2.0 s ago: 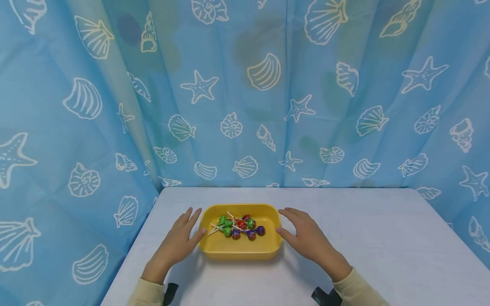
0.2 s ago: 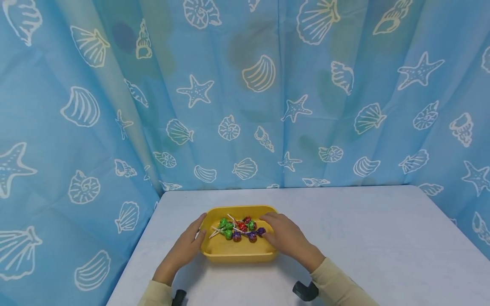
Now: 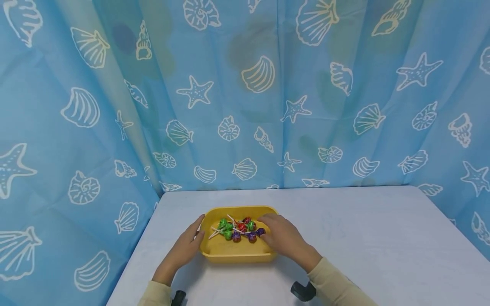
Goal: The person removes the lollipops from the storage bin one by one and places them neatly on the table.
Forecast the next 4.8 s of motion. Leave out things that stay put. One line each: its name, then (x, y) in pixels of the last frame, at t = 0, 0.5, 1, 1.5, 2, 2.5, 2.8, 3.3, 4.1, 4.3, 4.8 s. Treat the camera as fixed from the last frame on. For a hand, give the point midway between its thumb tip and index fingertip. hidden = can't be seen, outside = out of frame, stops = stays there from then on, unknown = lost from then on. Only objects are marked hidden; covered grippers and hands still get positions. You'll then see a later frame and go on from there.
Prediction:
purple lollipop: (260, 232) (260, 232) (260, 232) (258, 232) (257, 233) (258, 227) (259, 227) (260, 225) (267, 220) (271, 219) (276, 216)
right hand: (262, 226) (262, 227) (260, 228) (261, 229) (261, 230) (264, 224) (263, 223) (265, 222) (271, 218) (273, 217) (277, 215)

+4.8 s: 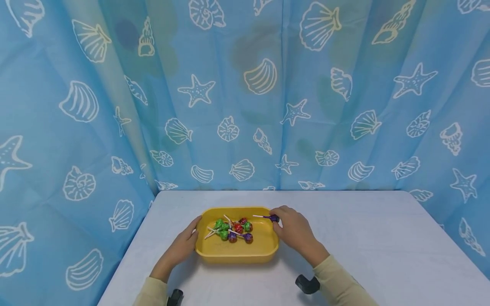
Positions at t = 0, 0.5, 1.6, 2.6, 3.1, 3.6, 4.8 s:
purple lollipop: (273, 218) (278, 218) (296, 215) (302, 224) (300, 227) (301, 227) hidden
right hand: (274, 217) (278, 217) (296, 212) (302, 221) (301, 224) (302, 223) (286, 213)

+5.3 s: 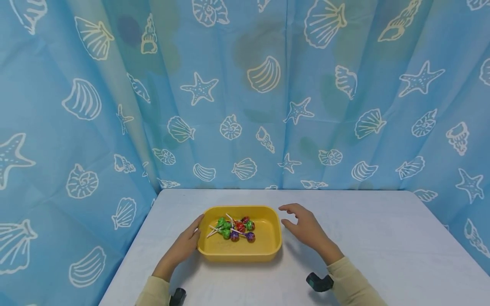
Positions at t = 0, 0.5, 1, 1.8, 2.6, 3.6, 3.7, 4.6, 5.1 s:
purple lollipop: (250, 237) (250, 237) (250, 237) (250, 237) (250, 237) (250, 236) (250, 236) (251, 229) (256, 227)
right hand: (283, 212) (273, 214) (264, 218) (256, 226) (253, 232) (251, 235) (252, 235) (251, 229) (257, 225)

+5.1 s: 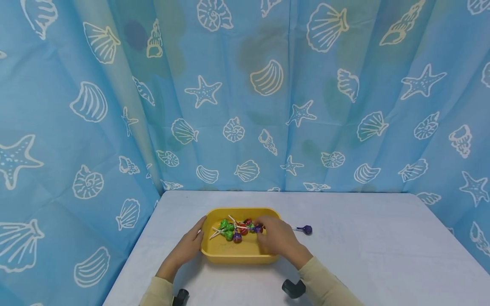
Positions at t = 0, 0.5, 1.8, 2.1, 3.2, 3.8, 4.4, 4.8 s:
purple lollipop: (258, 229) (263, 226) (277, 225) (280, 225) (302, 226) (308, 233) (309, 238) (308, 239)
right hand: (259, 227) (264, 224) (278, 223) (281, 222) (303, 223) (309, 230) (309, 236) (308, 237)

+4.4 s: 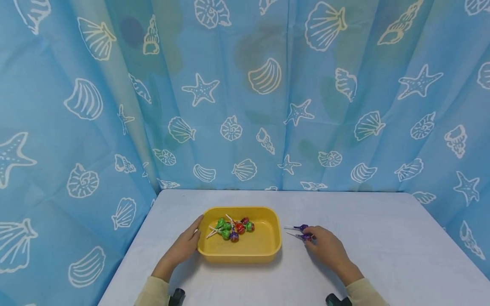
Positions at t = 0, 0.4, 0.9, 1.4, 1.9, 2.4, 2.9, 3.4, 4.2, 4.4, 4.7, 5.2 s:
right hand: (306, 235) (305, 236) (307, 234) (300, 230) (293, 225) (286, 219) (272, 219) (264, 220) (255, 223) (253, 224) stops

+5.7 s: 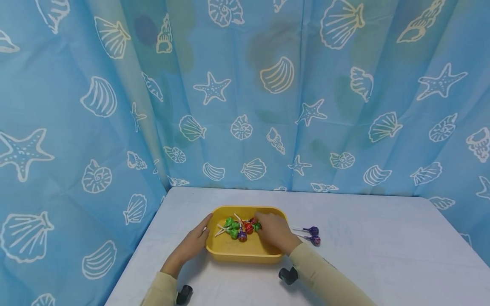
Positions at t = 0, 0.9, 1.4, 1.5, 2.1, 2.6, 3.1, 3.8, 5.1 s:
green lollipop: (257, 226) (263, 221) (266, 222) (266, 222) (270, 224) (273, 224) (275, 225) (282, 227) (302, 231)
right hand: (260, 225) (265, 221) (268, 221) (269, 221) (273, 223) (275, 224) (277, 224) (284, 226) (303, 228)

